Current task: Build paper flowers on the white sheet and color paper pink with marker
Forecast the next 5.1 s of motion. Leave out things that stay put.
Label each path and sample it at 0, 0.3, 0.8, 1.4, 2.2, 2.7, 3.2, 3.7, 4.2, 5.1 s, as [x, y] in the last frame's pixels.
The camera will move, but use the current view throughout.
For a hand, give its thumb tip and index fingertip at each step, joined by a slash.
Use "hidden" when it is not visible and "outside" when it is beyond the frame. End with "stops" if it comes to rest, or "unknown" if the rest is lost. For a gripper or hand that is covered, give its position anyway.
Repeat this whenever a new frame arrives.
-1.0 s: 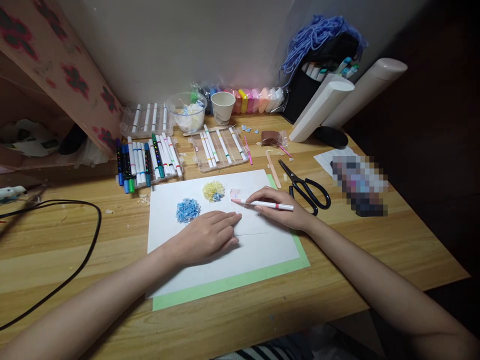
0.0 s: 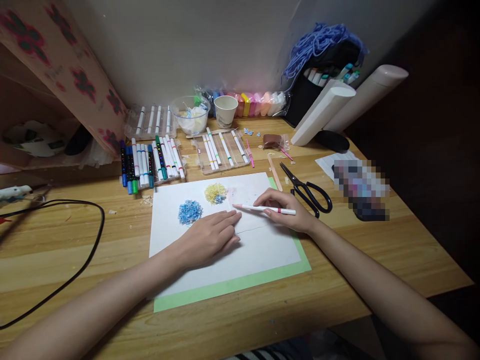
white marker with light pink tip: [265, 209] [265, 210] [270, 195] [270, 192] [263, 230] [235, 242] [153, 167] [146, 153] [137, 135] [192, 153]
left hand: [238, 239]/[232, 236] [238, 241]/[232, 240] [239, 241]/[234, 239] [236, 236]/[235, 236] [235, 235]/[223, 234] [194, 226]/[185, 230] [132, 166]/[128, 167] [128, 170]/[125, 167] [131, 155]/[135, 167] [138, 179]/[133, 174]
right hand: [263, 211]/[255, 208] [264, 212]/[257, 209] [269, 192]/[265, 194] [272, 185]/[266, 190] [260, 233]/[251, 234] [231, 237]/[207, 248] [138, 178]/[147, 165] [148, 162]/[147, 162] [122, 143]/[128, 156] [170, 162]/[191, 168]

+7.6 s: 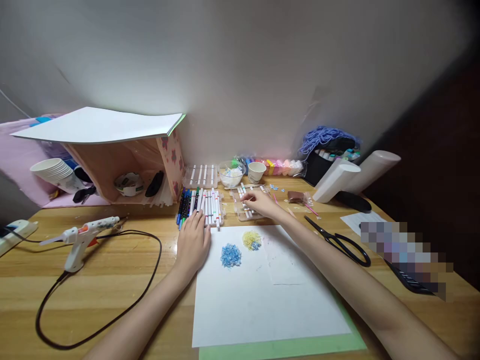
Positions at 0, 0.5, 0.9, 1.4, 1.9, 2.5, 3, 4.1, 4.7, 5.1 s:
white marker with magenta tip: hidden hidden hidden hidden hidden hidden [204, 208] [317, 273] [311, 257] [302, 263]
left hand: [208, 227]/[207, 216] [204, 226]/[198, 213] [201, 225]/[193, 212] [200, 227]/[194, 213] [200, 228]/[196, 213] [201, 228]/[199, 214] [201, 225]/[202, 213] [293, 281]/[282, 287] [289, 290]/[283, 283] [287, 288]/[280, 286]
right hand: [246, 202]/[240, 202] [209, 219]/[206, 214] [206, 224]/[207, 214] [207, 223]/[206, 214] [206, 222]/[204, 220] [207, 224]/[205, 218] [207, 216]/[204, 216] [305, 258]/[306, 276] [305, 255]/[301, 252] [300, 265]/[292, 260]

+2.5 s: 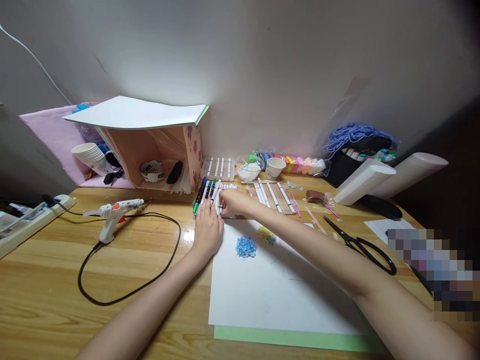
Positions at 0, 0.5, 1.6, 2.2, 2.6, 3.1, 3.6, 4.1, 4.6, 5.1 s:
white marker with magenta tip: hidden [223, 198] [337, 271] [332, 255] [320, 260] [326, 249] [324, 248] [325, 246] [329, 245] [321, 261]
left hand: [217, 217]/[216, 203] [219, 214]/[220, 203] [310, 276]/[297, 280] [306, 284]/[299, 277] [303, 282]/[296, 279] [303, 281]/[296, 282] [299, 274]/[293, 274] [298, 275]/[291, 274] [298, 275]/[289, 274] [305, 285]/[297, 284]
right hand: [223, 214]/[221, 207] [225, 205]/[222, 205] [326, 255]/[325, 272] [326, 252]/[320, 249] [318, 262]/[310, 256] [322, 249]/[314, 245] [322, 249]/[313, 244] [323, 247]/[314, 241] [326, 246]/[318, 241] [324, 266]/[311, 258]

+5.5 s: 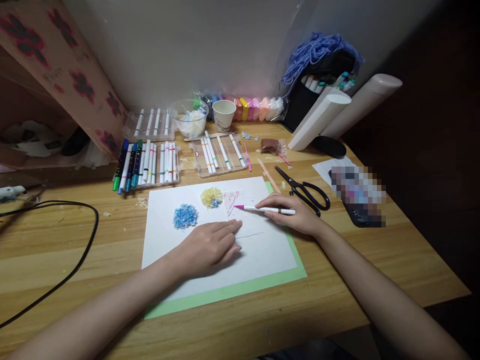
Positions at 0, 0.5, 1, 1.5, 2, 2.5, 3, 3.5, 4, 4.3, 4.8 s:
white marker with magenta tip: [265, 209] [277, 195] [265, 216] [266, 211] [260, 215] [270, 199] [277, 185] [269, 177] [271, 171] [312, 167] [289, 179]
white sheet with blue and yellow paper flowers: [214, 236] [214, 236] [214, 236] [214, 236] [214, 236] [214, 236] [214, 236] [215, 234] [210, 241] [193, 200] [189, 143]
small white tissue with pink strokes: [242, 213] [242, 213] [242, 213] [242, 213] [242, 213] [242, 213] [242, 213] [243, 213] [247, 207] [278, 214] [263, 224]
left hand: [238, 248]/[235, 246] [238, 249]/[235, 245] [238, 255]/[232, 253] [239, 247]/[233, 243] [238, 247]/[234, 242] [238, 248]/[233, 243] [139, 220]/[147, 222] [153, 212]/[146, 211] [156, 212]/[158, 219] [128, 179]/[131, 188] [138, 119]/[131, 136]
right hand: [265, 214]/[256, 209] [275, 198]/[268, 192] [268, 219]/[258, 216] [266, 215]/[258, 210] [262, 218]/[255, 214] [271, 200]/[265, 196] [257, 198]/[262, 190] [248, 188]/[256, 182] [253, 185]/[258, 177] [286, 187]/[291, 178] [272, 199]/[275, 191]

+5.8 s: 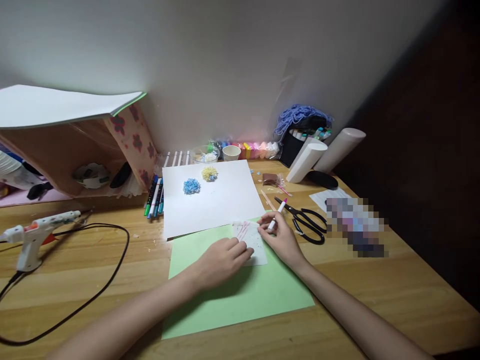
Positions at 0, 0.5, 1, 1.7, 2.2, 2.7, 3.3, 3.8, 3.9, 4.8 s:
white marker with magenta tip: [277, 215] [278, 235] [278, 242] [280, 235] [280, 234] [282, 234] [279, 240] [282, 232] stops
left hand: [245, 255]/[249, 252] [242, 248]/[244, 230] [242, 248]/[243, 229] [242, 248]/[241, 229] [242, 249]/[241, 229] [242, 248]/[242, 229] [241, 247]/[242, 229] stops
right hand: [260, 225]/[263, 219] [281, 235]/[272, 236] [273, 240]/[270, 238] [276, 231]/[273, 230] [276, 232]/[273, 230] [279, 230]/[276, 229] [274, 237]/[271, 238] [281, 225]/[277, 231] [279, 227]/[275, 231] [283, 227]/[278, 230]

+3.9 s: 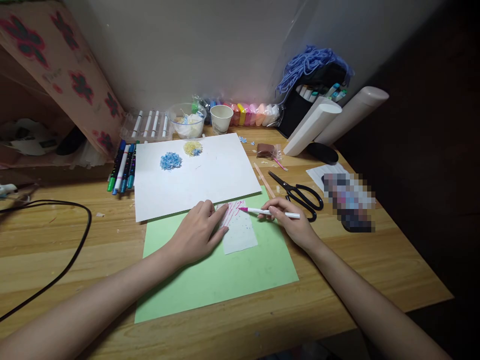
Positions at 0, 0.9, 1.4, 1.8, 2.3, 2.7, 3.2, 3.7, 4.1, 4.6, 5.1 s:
white marker with magenta tip: [270, 213] [273, 213] [262, 223] [274, 209] [273, 212] [266, 225] [267, 229] [274, 221] [279, 218] [274, 230] [284, 219]
right hand: [270, 206]/[265, 210] [275, 206]/[269, 209] [261, 225]/[254, 222] [271, 211]/[266, 208] [269, 213]/[264, 210] [266, 227]/[259, 225] [267, 231]/[260, 227] [273, 225]/[266, 221] [276, 220]/[270, 217] [274, 234]/[263, 230] [282, 222]/[272, 219]

